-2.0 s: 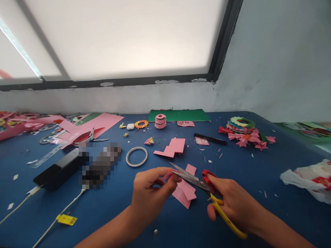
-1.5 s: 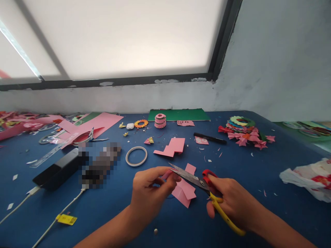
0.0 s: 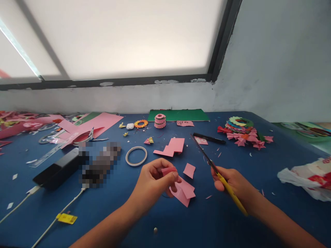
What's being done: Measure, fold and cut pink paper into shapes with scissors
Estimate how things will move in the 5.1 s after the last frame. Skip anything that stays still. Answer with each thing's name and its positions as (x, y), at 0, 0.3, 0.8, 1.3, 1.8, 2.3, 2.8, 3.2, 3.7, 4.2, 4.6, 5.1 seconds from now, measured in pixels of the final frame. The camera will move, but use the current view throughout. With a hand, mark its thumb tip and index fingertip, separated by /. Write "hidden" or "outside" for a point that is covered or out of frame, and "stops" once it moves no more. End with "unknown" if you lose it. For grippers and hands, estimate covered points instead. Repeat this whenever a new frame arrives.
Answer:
scissors with red and yellow handles: (216, 172) (215, 176) (209, 180) (209, 180) (209, 180) (209, 181) (209, 181) (212, 179) (210, 181) (207, 183) (212, 166) (205, 166)
small pink paper square: (169, 172) (168, 167) (171, 169) (171, 169) (171, 169) (171, 169) (170, 169) (172, 170) (174, 171) (173, 173) (173, 170) (165, 185)
left hand: (179, 173)/(175, 174) (176, 168)/(178, 173) (174, 171)/(181, 177) (174, 172)/(182, 171) (174, 172)/(182, 171) (173, 172)/(182, 172) (173, 171)/(180, 180) (175, 172)/(182, 176) (180, 170)/(183, 183) (180, 173)/(183, 183) (182, 173)/(178, 175) (167, 169)/(167, 166)
right hand: (212, 179)/(217, 183) (204, 185)/(222, 185) (200, 191)/(225, 190) (202, 192)/(224, 189) (201, 192)/(223, 190) (201, 193)/(224, 191) (202, 190)/(223, 191) (202, 185)/(225, 193) (199, 191)/(222, 190) (199, 193)/(222, 193) (209, 175)/(218, 179) (204, 176)/(212, 173)

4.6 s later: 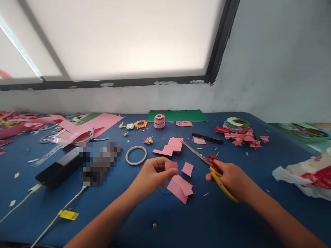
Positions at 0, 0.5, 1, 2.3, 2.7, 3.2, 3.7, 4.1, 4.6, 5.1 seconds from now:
scissors with red and yellow handles: (209, 164) (202, 165) (199, 172) (202, 173) (199, 177) (213, 165) (213, 161) (210, 175) stops
small pink paper square: (171, 167) (164, 182) (164, 182) (164, 182) (164, 182) hidden hidden hidden hidden hidden
small pink paper square: (187, 190) (187, 190) (187, 190) (167, 156) (167, 155) (185, 174) (176, 168) (168, 168) (170, 171) (170, 172)
left hand: (180, 170)/(176, 173) (166, 167)/(166, 165) (170, 162)/(171, 168) (173, 158)/(169, 153) (175, 160)/(174, 162) (196, 180)/(191, 186) (182, 167)/(182, 173) (175, 168)/(177, 169) (174, 173)/(182, 171) (173, 173)/(179, 172)
right hand: (206, 173)/(215, 177) (202, 174)/(209, 171) (196, 181)/(205, 167) (195, 176)/(195, 181) (189, 183)/(193, 186) (194, 176)/(198, 178) (203, 171)/(212, 172) (202, 183)/(221, 182) stops

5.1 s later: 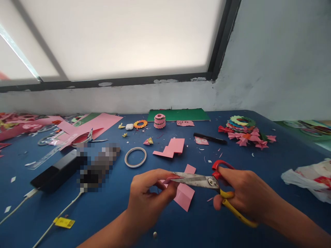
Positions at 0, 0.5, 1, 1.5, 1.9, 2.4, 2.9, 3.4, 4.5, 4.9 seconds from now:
scissors with red and yellow handles: (214, 183) (214, 183) (215, 183) (216, 184) (219, 181) (215, 184) (216, 184) (216, 184) (215, 176) (209, 170)
small pink paper square: (170, 179) (170, 179) (169, 180) (169, 180) (172, 180) (171, 182) (171, 182) (170, 184) (170, 176) (166, 169)
left hand: (174, 180)/(180, 180) (174, 180)/(180, 182) (174, 181)/(181, 182) (177, 180)/(180, 185) (179, 180)/(182, 186) (178, 182)/(184, 185) (178, 182)/(184, 187) (181, 183)/(184, 187) (173, 170)/(175, 188) (168, 172)/(175, 172)
right hand: (206, 191)/(229, 190) (206, 191)/(229, 191) (208, 192)/(229, 191) (209, 190)/(231, 192) (208, 190)/(234, 192) (207, 194)/(230, 191) (209, 193)/(230, 192) (209, 189)/(231, 192) (205, 185)/(224, 187) (204, 178)/(222, 181)

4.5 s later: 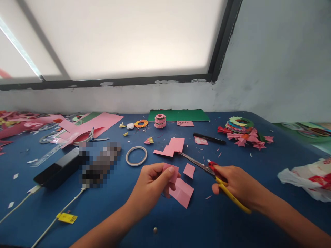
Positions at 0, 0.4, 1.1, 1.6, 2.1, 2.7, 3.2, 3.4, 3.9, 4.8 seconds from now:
scissors with red and yellow handles: (214, 174) (208, 168) (209, 163) (206, 165) (205, 170) (212, 153) (221, 150) (224, 150) (213, 155) (215, 156)
small pink paper square: (171, 172) (167, 167) (164, 180) (165, 180) (168, 182) (168, 182) (168, 182) (168, 182) (167, 182) (164, 181)
creased pink paper strip: (189, 170) (189, 170) (189, 170) (189, 170) (189, 170) (189, 170) (193, 161) (191, 167) (186, 172) (189, 173)
left hand: (174, 167)/(176, 184) (169, 169)/(176, 170) (163, 186)/(168, 186) (164, 187)/(169, 187) (185, 166)/(182, 172) (175, 163)/(180, 150) (194, 161)/(193, 163) (194, 167)/(190, 166) (193, 176)/(190, 180) (164, 188)/(164, 179)
right hand: (204, 182)/(222, 184) (203, 176)/(220, 179) (205, 169)/(218, 172) (204, 170)/(216, 169) (205, 172)/(217, 164) (208, 158)/(224, 161) (204, 163)/(210, 165) (202, 170)/(212, 167) (196, 174)/(205, 173) (198, 173)/(208, 171)

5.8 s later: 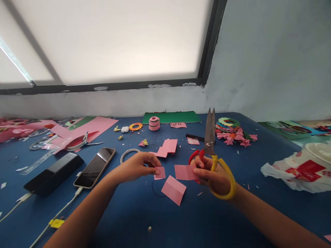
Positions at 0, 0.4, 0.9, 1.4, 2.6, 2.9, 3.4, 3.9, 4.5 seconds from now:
scissors with red and yellow handles: (209, 152) (205, 157) (203, 158) (204, 157) (204, 158) (204, 158) (201, 159) (196, 161) (186, 177)
small pink paper square: (160, 173) (176, 181) (178, 176) (179, 175) (179, 177) (180, 176) (178, 177) (164, 159) (157, 154)
creased pink paper strip: (185, 172) (184, 181) (182, 177) (184, 175) (183, 177) (184, 176) (183, 178) (172, 156) (163, 150)
left hand: (161, 172)/(161, 172) (179, 182)/(169, 178) (182, 179)/(177, 171) (182, 178)/(179, 177) (182, 175)/(183, 180) (182, 175)/(183, 179) (185, 182)/(184, 185) (166, 160)/(167, 161) (160, 154)/(160, 154)
right hand: (194, 170)/(203, 168) (191, 176)/(200, 173) (184, 176)/(196, 174) (185, 175)/(196, 172) (184, 177)/(196, 174) (184, 177)/(196, 174) (181, 180)/(195, 176) (197, 175)/(192, 174) (176, 200)/(187, 189)

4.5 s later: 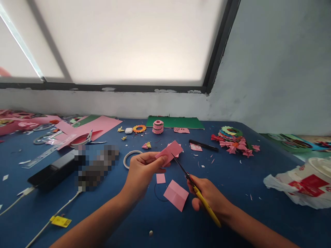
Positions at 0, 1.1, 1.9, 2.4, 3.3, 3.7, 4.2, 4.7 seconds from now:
scissors with red and yellow handles: (191, 181) (190, 183) (190, 185) (192, 183) (211, 170) (214, 171) (203, 175) (197, 183)
small pink paper square: (165, 156) (166, 161) (166, 161) (167, 162) (186, 182) (186, 181) (180, 176) (171, 167)
creased pink paper strip: (171, 153) (172, 157) (171, 158) (168, 162) (187, 182) (187, 182) (181, 177) (172, 167)
left hand: (168, 156)/(168, 156) (171, 160)/(171, 160) (171, 160)/(171, 161) (172, 160)/(171, 162) (193, 183)/(192, 187) (193, 183)/(194, 188) (184, 177)/(185, 184) (176, 169)/(174, 175)
right hand: (181, 203)/(191, 194) (183, 202)/(188, 197) (181, 193)/(190, 202) (183, 191)/(192, 199) (192, 180)/(195, 187) (193, 180)/(194, 186) (207, 187)/(201, 193) (205, 201)/(201, 199)

